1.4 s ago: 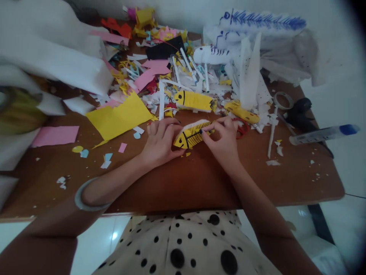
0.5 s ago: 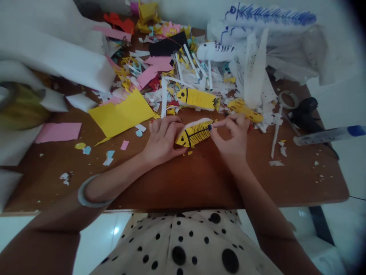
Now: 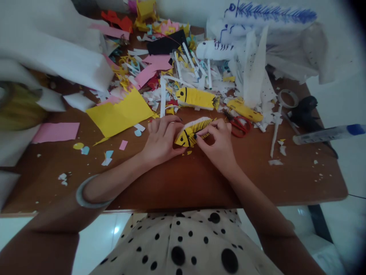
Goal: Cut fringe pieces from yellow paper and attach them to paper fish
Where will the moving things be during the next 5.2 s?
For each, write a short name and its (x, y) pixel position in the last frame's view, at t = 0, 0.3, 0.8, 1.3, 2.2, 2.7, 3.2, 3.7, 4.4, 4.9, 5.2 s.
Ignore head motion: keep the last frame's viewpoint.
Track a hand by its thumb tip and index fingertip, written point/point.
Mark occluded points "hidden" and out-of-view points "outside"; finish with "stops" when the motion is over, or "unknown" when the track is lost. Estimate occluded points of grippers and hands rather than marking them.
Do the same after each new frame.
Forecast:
yellow paper fish with black fishbone pattern: (193, 133) (194, 133) (194, 132) (194, 133) (189, 121) stops
tiny yellow paper fringe piece: hidden hidden hidden hidden (189, 153) (189, 153) (190, 146) (188, 143) (188, 141) (196, 137) (202, 132)
left hand: (184, 144)/(182, 127) (184, 145)/(183, 128) (185, 144)/(183, 128) (184, 144)/(182, 127) (178, 134)/(175, 115) (180, 137)/(184, 129) (187, 146)/(189, 144) (185, 143)/(186, 145) (184, 143)/(185, 143) (177, 134)/(177, 124) (177, 135)/(172, 118)
right hand: (199, 135)/(199, 137) (199, 136)/(198, 137) (198, 135)/(198, 137) (200, 134)/(201, 135) (193, 151)/(192, 150) (193, 150)/(192, 150) (195, 145)/(194, 145) (193, 143)/(191, 143) (193, 144)/(191, 144) (200, 137)/(199, 138) (208, 133)/(206, 133)

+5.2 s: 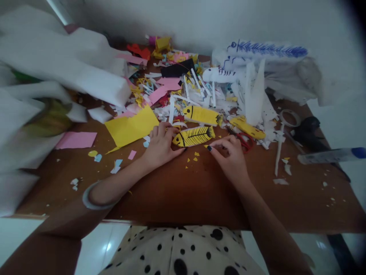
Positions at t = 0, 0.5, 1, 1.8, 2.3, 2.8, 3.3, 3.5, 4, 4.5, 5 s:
yellow paper fish with black fishbone pattern: (194, 137) (196, 138) (199, 148) (199, 149) (199, 148) (198, 147) (198, 146) (198, 146) (198, 146) (196, 138) (195, 137)
left hand: (182, 147)/(179, 132) (184, 148)/(183, 133) (188, 156)/(190, 139) (189, 157)/(190, 140) (189, 157)/(189, 140) (188, 156)/(188, 139) (188, 156)/(188, 139) (188, 156)/(189, 139) (189, 156)/(188, 139) (184, 148)/(183, 131) (182, 147)/(182, 126)
right hand: (211, 148)/(210, 147) (209, 148)/(208, 147) (211, 146)/(210, 146) (209, 146)/(208, 146) (209, 146)/(208, 146) (204, 151)/(202, 151) (202, 152)/(201, 152) (202, 152)/(201, 152) (202, 152)/(202, 153) (209, 149)/(208, 150) (199, 159)/(200, 159)

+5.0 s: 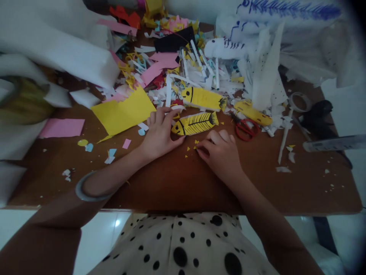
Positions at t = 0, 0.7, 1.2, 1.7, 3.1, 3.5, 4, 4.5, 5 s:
tiny yellow paper fringe piece: (195, 147) (195, 143) (192, 144) (191, 143) (195, 143) (193, 143) (192, 144) (193, 142) (207, 134)
left hand: (181, 135)/(180, 112) (189, 145)/(192, 143) (187, 143)/(188, 143) (186, 141)/(187, 141) (188, 144)/(192, 143) (187, 143)/(189, 143) (186, 144)/(188, 143) (187, 143)/(189, 141) (183, 138)/(176, 117)
right hand: (198, 148)/(200, 148) (199, 146)/(196, 145) (198, 145)/(194, 144) (195, 146)/(193, 144) (199, 147)/(197, 147) (195, 148)/(195, 144) (195, 146)/(195, 144) (198, 144)/(196, 142) (214, 136)/(212, 135)

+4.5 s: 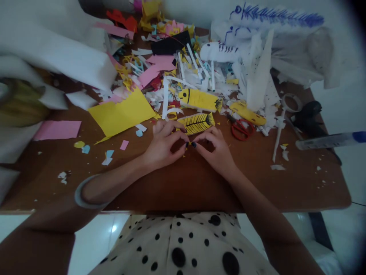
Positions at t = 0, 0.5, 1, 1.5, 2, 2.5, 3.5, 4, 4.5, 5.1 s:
yellow paper fish with black fishbone pattern: (193, 124) (192, 125) (193, 129) (195, 136) (196, 138) (195, 137) (197, 135) (197, 135) (196, 136) (192, 127)
tiny yellow paper fringe piece: (190, 142) (204, 134) (205, 134) hidden hidden hidden hidden hidden hidden hidden
left hand: (184, 143)/(187, 142) (180, 139)/(174, 118) (180, 139)/(180, 122) (183, 145)/(187, 127) (184, 147)/(188, 129) (184, 147)/(186, 129) (185, 146)/(184, 127) (185, 146)/(185, 127) (184, 146)/(185, 127) (180, 137)/(178, 120)
right hand: (195, 144)/(194, 143) (211, 136)/(209, 135) (209, 135)/(208, 134) (210, 135)/(208, 134) (208, 136)/(206, 136) (208, 136)/(207, 136) (201, 144)/(200, 145) (201, 143)/(201, 145) (205, 140)/(210, 140) (243, 123)/(247, 113)

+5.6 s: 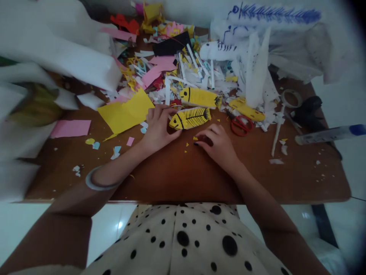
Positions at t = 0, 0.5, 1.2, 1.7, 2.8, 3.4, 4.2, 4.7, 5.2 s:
left hand: (180, 129)/(177, 113) (174, 131)/(178, 108) (188, 141)/(193, 137) (188, 137)/(189, 139) (188, 141)/(189, 141) (191, 141)/(192, 141) (188, 137)/(188, 137) (189, 136)/(187, 136) (182, 129)/(182, 119)

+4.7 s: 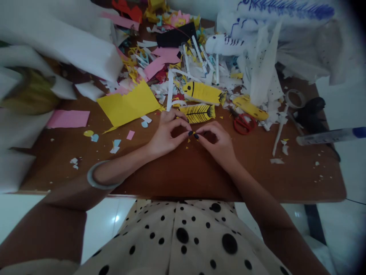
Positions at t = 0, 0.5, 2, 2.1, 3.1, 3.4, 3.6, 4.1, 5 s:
yellow paper fish with black fishbone pattern: (195, 114) (195, 114) (198, 128) stops
left hand: (192, 132)/(190, 132) (185, 124)/(185, 114) (185, 136)/(190, 119) (185, 136)/(190, 120) (185, 137)/(190, 120) (186, 135)/(188, 118) stops
right hand: (199, 136)/(197, 134) (204, 132)/(203, 133) (210, 127)/(208, 127) (210, 127)/(208, 127) (213, 126)/(212, 125) (217, 125)/(216, 124) (207, 132)/(204, 132) (202, 136)/(200, 137) (218, 126)/(223, 125)

